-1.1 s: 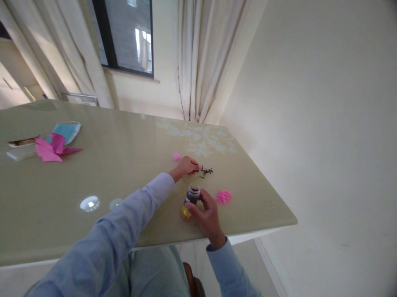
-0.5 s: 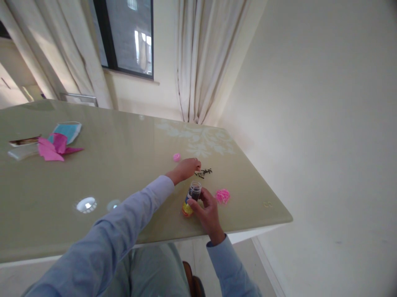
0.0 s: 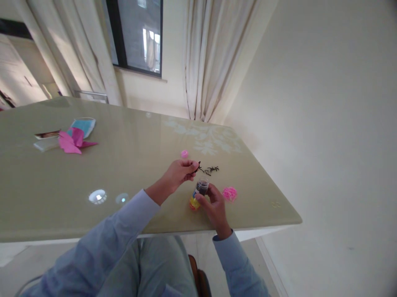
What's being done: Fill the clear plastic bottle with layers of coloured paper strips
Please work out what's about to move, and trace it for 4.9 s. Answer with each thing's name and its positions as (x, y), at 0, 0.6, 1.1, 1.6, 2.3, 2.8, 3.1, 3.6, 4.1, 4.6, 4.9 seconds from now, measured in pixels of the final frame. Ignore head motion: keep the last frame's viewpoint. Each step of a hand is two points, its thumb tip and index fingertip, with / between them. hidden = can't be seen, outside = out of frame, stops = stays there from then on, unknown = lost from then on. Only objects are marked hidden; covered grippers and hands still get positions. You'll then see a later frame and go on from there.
clear plastic bottle with colourful label: (198, 195) (190, 192) (184, 191) (184, 191) (185, 186) stops
left hand: (204, 164)/(197, 171) (191, 175)/(195, 182) (185, 174)/(183, 181) (186, 172)/(186, 179) (187, 169)/(188, 175) (186, 168)/(187, 171) (190, 169)/(190, 172) (188, 170)/(189, 176) (191, 172)/(189, 179) (189, 173)/(185, 179) (187, 170)/(186, 176)
right hand: (196, 194)/(198, 187) (186, 192)/(189, 187) (180, 192)/(184, 187) (180, 192)/(183, 186) (182, 188)/(185, 182) (181, 188)/(184, 182) (181, 188)/(184, 182) (181, 188)/(185, 181) (181, 188)/(186, 185) (182, 188)/(185, 181) (182, 188)/(185, 180)

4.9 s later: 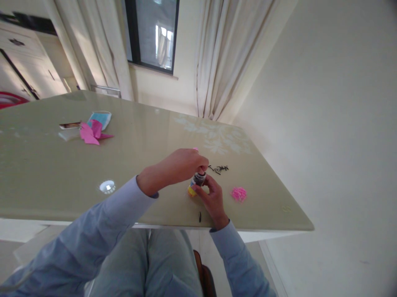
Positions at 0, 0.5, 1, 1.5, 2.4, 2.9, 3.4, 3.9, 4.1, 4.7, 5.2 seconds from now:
clear plastic bottle with colourful label: (197, 183) (196, 184) (196, 184) (197, 183) (196, 179) (179, 171) (182, 175) (179, 173) (179, 173) (177, 174) (177, 179)
single black paper strip: (200, 216) (200, 216) (200, 216) (200, 216) (200, 216) (200, 216) (201, 204) hidden hidden hidden hidden
left hand: (199, 167)/(198, 173) (200, 169)/(199, 177) (203, 176)/(203, 174) (200, 191)/(199, 183) (199, 194)/(200, 171) (183, 181)/(181, 168) (183, 185)/(182, 171) (181, 183)/(180, 170) (181, 182)/(179, 170) (181, 183)/(178, 170) (178, 186)/(177, 173)
right hand: (193, 185)/(196, 177) (193, 186)/(196, 178) (193, 185)/(196, 179) (193, 187)/(196, 179) (195, 182)/(197, 174) (201, 223)/(197, 212) (205, 198)/(204, 203) (221, 166)/(220, 169) (219, 167)/(221, 162) (218, 173)/(221, 169) (215, 175)/(214, 166)

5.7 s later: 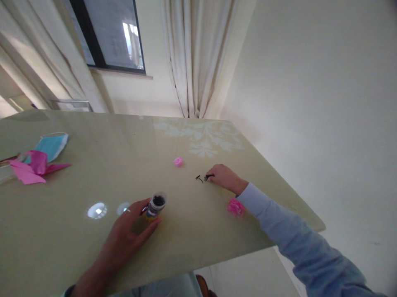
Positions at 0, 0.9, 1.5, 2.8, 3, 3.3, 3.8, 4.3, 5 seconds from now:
clear plastic bottle with colourful label: (155, 206) (157, 207) (161, 207) (163, 204) stops
bunch of black paper strips: (209, 176) (205, 177) (148, 205) (136, 209) (136, 212) (132, 213) (135, 211) (135, 216) (109, 228)
left hand: (156, 218)/(152, 203) (157, 216)/(155, 199) (159, 216)/(159, 198) stops
right hand: (209, 179)/(207, 181) (207, 176)/(211, 181) (179, 187)/(180, 188) (171, 194)/(168, 204) (177, 193)/(173, 205) (179, 192)/(176, 204) (173, 189)/(172, 189) (174, 194)/(174, 195) (169, 191)/(165, 194)

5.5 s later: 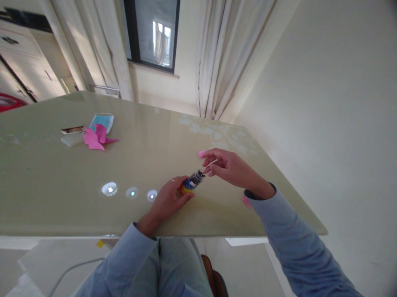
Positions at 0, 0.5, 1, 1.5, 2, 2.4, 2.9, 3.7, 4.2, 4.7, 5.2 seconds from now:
clear plastic bottle with colourful label: (192, 182) (189, 183) (195, 185) (228, 189) (240, 197) (242, 196) (241, 197) (239, 198) (239, 197) (238, 197) (230, 195)
small bunch of black paper strips: hidden hidden (222, 171) (222, 171) (222, 171) (224, 171) (225, 172) (217, 171) (217, 171) (219, 170) (245, 186)
left hand: (190, 192)/(188, 178) (190, 192)/(188, 178) (196, 197)/(195, 181) (212, 184)/(211, 167) (216, 176)/(218, 168) (218, 175)/(222, 171) (217, 170)/(219, 173) (212, 169)/(212, 169) (213, 171)/(210, 172) (212, 168)/(211, 172) (231, 183)/(222, 187)
right hand: (209, 168)/(200, 158) (206, 175)/(193, 153) (199, 196)/(203, 173) (224, 190)/(225, 184) (238, 197)/(238, 190) (240, 196)/(238, 189) (240, 196)/(239, 190) (239, 196)/(236, 190) (238, 195)/(236, 191) (237, 196)/(235, 191) (224, 199)/(228, 189)

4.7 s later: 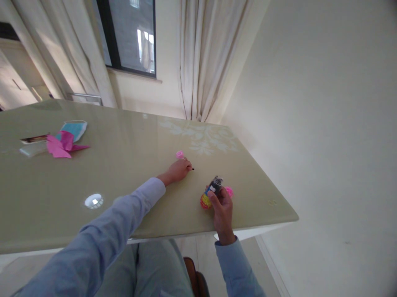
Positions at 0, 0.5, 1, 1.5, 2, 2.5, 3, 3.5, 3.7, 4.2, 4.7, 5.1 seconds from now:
clear plastic bottle with colourful label: (211, 193) (202, 192) (201, 196) (204, 193) (204, 194) (205, 194) (202, 194) (182, 193) (169, 188) (137, 192) (141, 194) (141, 195)
small bunch of black paper strips: (192, 168) (198, 178) (200, 182) (202, 186) hidden hidden hidden hidden hidden hidden hidden hidden
left hand: (190, 168)/(190, 172) (197, 178)/(191, 184) (193, 187)/(189, 194) (198, 183)/(194, 194) (196, 194)/(197, 193) (199, 200)/(199, 198) (199, 187)/(206, 179) (186, 208)/(180, 179) (172, 199)/(170, 179) (141, 200)/(143, 188) (146, 201)/(145, 190) (145, 202)/(143, 190)
right hand: (209, 191)/(209, 187) (196, 196)/(201, 186) (193, 198)/(196, 186) (196, 197)/(199, 188) (197, 198)/(199, 188) (198, 198)/(200, 187) (198, 197)/(199, 189) (182, 198)/(181, 182) (177, 193)/(176, 179) (220, 192)/(224, 181) (224, 198)/(223, 190) (225, 191)/(223, 191)

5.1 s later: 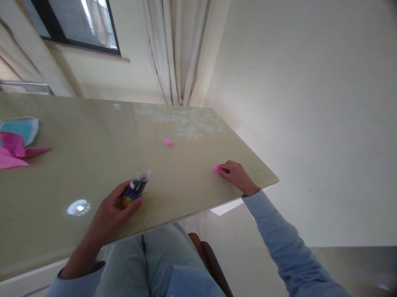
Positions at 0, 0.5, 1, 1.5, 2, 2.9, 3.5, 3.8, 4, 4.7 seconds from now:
clear plastic bottle with colourful label: (135, 190) (135, 193) (142, 191) (147, 191) (151, 189) (154, 185) (158, 185) (161, 184) (159, 184) (162, 181)
bunch of pink paper strips: (218, 170) (219, 167) (219, 163) (185, 163) (156, 169) (162, 168) (166, 167) stops
left hand: (141, 196)/(135, 184) (143, 200)/(137, 187) (148, 198)/(143, 185) (150, 197)/(149, 182) (152, 197)/(151, 180) (157, 191)/(155, 177) (160, 191)/(159, 178) (163, 191)/(162, 177) (162, 191)/(161, 177) (165, 188)/(162, 174)
right hand: (218, 170)/(216, 171) (222, 163)/(219, 163) (218, 159)/(215, 158) (184, 162)/(182, 162) (158, 170)/(155, 171) (172, 165)/(172, 172) (171, 167)/(168, 168) (172, 169)/(172, 163) stops

